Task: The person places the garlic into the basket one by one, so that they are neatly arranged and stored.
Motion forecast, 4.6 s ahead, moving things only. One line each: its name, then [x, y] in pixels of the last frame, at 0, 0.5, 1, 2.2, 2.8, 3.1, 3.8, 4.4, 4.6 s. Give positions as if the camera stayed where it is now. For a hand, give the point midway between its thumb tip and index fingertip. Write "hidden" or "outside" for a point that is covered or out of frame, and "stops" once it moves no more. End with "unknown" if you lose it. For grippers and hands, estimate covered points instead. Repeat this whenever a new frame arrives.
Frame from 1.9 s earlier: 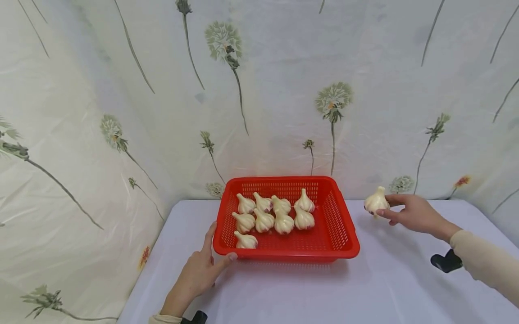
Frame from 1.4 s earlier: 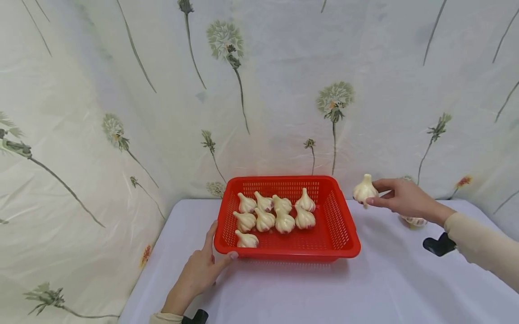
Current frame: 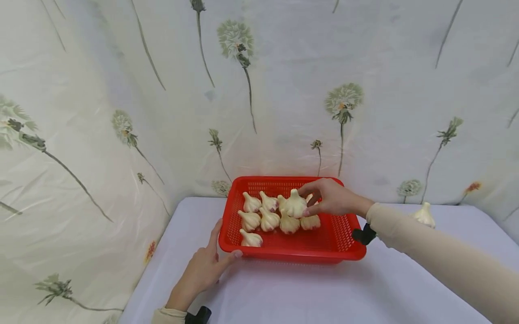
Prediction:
garlic bulb: [295, 205] [278, 221] [274, 237] [270, 239] stops
right hand: [308, 203] [289, 216] [283, 231] [279, 236] [290, 223] [324, 204] [415, 190] [432, 215] unknown

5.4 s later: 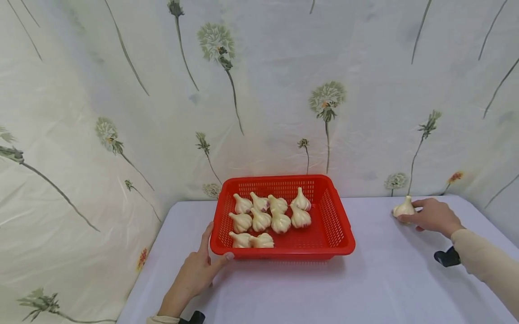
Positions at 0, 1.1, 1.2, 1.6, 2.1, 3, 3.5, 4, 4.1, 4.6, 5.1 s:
garlic bulb: [405, 210] [401, 206] [400, 204] [384, 201] [354, 200] [309, 207] [289, 222] [284, 235] [284, 236] [283, 239] [282, 240]
right hand: [412, 211] [410, 207] [407, 205] [389, 202] [361, 200] [318, 207] [299, 218] [295, 231] [295, 233] stops

